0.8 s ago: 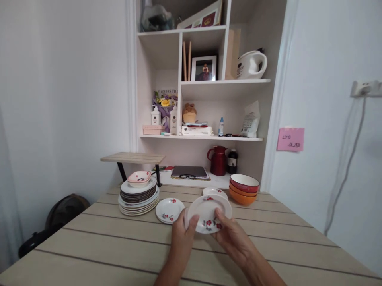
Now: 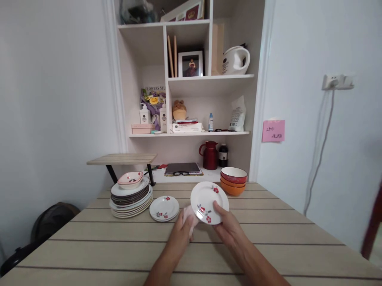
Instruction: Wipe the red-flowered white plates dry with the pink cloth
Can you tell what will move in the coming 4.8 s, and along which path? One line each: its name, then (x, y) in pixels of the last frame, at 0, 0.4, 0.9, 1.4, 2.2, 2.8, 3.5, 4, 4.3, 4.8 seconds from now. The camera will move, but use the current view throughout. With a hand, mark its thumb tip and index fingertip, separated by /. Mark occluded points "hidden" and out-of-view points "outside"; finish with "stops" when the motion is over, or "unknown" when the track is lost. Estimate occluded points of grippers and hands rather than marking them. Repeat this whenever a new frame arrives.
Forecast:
white plate with red flowers: (209, 203) (205, 215) (201, 217) (207, 213) (196, 221) (201, 219) (201, 219) (201, 218) (196, 222) (198, 215)
pink cloth: (190, 217) (188, 210) (195, 215) (206, 220) (191, 216) (198, 219) (199, 223) (203, 222) (206, 220) (196, 212)
left hand: (192, 214)/(191, 209) (188, 220)/(188, 201) (191, 226)/(201, 211) (198, 235)/(205, 213) (187, 225)/(192, 214) (193, 225)/(199, 222) (194, 226)/(198, 211) (200, 236)/(204, 215) (199, 228)/(210, 215) (189, 218)/(196, 207)
right hand: (211, 202)/(210, 196) (207, 208)/(206, 206) (206, 204)/(199, 208) (212, 203)/(206, 204) (201, 206)/(191, 209) (206, 205)/(197, 209) (206, 206)/(198, 210) (207, 204)/(197, 208) (209, 201)/(193, 211) (210, 200)/(193, 204)

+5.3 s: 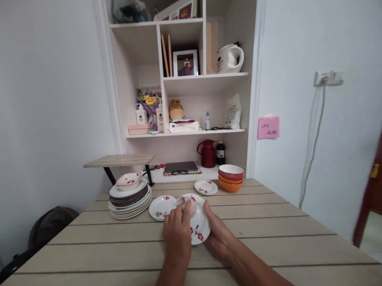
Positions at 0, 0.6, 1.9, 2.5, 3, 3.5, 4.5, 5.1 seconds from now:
white plate with red flowers: (192, 218) (191, 220) (190, 224) (193, 224) (196, 220) (201, 213) (193, 224) (197, 217)
pink cloth: (189, 207) (192, 212) (189, 210) (191, 211) (201, 219) (200, 219) (196, 214) (203, 220)
left hand: (185, 216)/(190, 202) (191, 219)/(197, 207) (183, 219)/(189, 204) (186, 219)/(191, 205) (193, 226)/(202, 211) (192, 227)/(201, 212) (188, 223)/(194, 207) (194, 228)/(202, 211)
right hand: (203, 201)/(188, 205) (203, 201)/(188, 207) (200, 204)/(186, 209) (201, 203)/(186, 210) (206, 201)/(191, 208) (211, 198)/(197, 204) (202, 203)/(188, 210) (207, 199)/(193, 208)

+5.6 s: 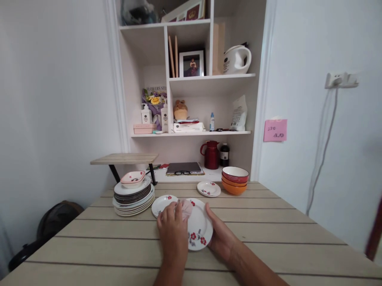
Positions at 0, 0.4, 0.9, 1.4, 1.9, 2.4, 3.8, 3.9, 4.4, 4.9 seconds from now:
white plate with red flowers: (194, 224) (194, 229) (201, 217) (205, 211) (204, 213) (197, 222) (199, 219) stops
pink cloth: (186, 210) (190, 211) (208, 225) (194, 214) (203, 218) (189, 208) (205, 218) (205, 217) (204, 227) (193, 215)
left hand: (182, 217)/(182, 203) (184, 217)/(189, 204) (199, 231)/(212, 221) (186, 221)/(194, 209) (196, 227)/(207, 217) (182, 216)/(187, 204) (195, 230)/(206, 215) (195, 230)/(206, 216) (197, 240)/(210, 223) (188, 223)/(194, 212)
right hand: (204, 204)/(188, 209) (203, 205)/(186, 211) (213, 200)/(197, 208) (217, 197)/(202, 200) (216, 198)/(200, 204) (205, 203)/(190, 208) (209, 201)/(195, 208) (209, 201)/(195, 207) (208, 201)/(194, 210) (208, 201)/(192, 207)

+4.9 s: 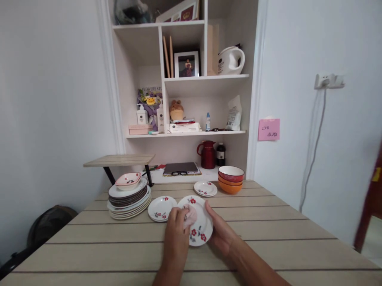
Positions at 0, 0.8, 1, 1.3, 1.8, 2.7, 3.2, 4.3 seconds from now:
white plate with red flowers: (195, 220) (195, 220) (191, 228) (197, 216) (196, 220) (197, 216) (196, 219) (192, 227)
pink cloth: (189, 216) (195, 221) (195, 219) (191, 216) (188, 215) (193, 217) (189, 214) (186, 212)
left hand: (184, 224)/(191, 213) (186, 231)/(198, 218) (184, 227)/(195, 214) (183, 224)/(194, 212) (181, 223)/(190, 210) (184, 225)/(192, 211) (181, 223)/(188, 209) (180, 222)/(183, 207)

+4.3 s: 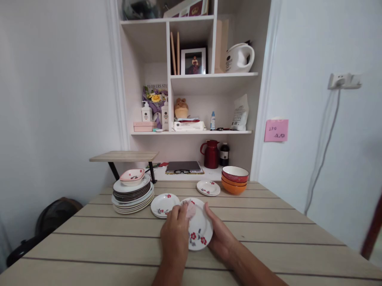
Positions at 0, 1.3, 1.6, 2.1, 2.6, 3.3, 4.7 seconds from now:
white plate with red flowers: (195, 224) (193, 223) (198, 217) (198, 217) (199, 215) (200, 214) (193, 222)
pink cloth: (189, 210) (200, 219) (206, 225) (189, 209) (197, 216) (204, 227) (186, 209)
left hand: (183, 219)/(187, 204) (191, 228)/(202, 209) (195, 234)/(209, 218) (181, 219)/(186, 204) (188, 222)/(195, 212) (200, 233)/(200, 219) (181, 216)/(187, 205)
right hand: (204, 203)/(188, 208) (204, 204)/(190, 210) (210, 199)/(194, 208) (208, 201)/(193, 204) (209, 199)/(196, 205) (209, 199)/(197, 206) (203, 205)/(187, 207)

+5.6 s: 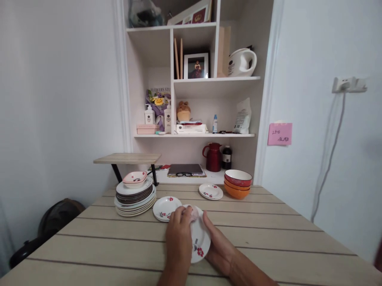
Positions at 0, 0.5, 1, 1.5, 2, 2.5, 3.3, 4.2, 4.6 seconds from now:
white plate with red flowers: (192, 233) (202, 216) (202, 215) (194, 223) (197, 220) (204, 213) (195, 224) (201, 218) (202, 215)
pink cloth: (191, 214) (202, 224) (198, 218) (203, 219) (199, 220) (206, 221) (192, 210) (201, 221) (205, 222)
left hand: (183, 222)/(191, 209) (193, 229)/(205, 218) (189, 226)/(198, 214) (193, 227)/(202, 213) (197, 225)/(203, 218) (204, 236)/(211, 223) (189, 220)/(196, 210) (194, 225)/(203, 217) (196, 228)/(207, 219)
right hand: (202, 211)/(185, 216) (215, 202)/(199, 207) (215, 203)/(199, 205) (208, 207)/(191, 211) (212, 205)/(195, 209) (217, 201)/(200, 205) (207, 206)/(191, 210) (214, 202)/(195, 207) (217, 200)/(197, 204)

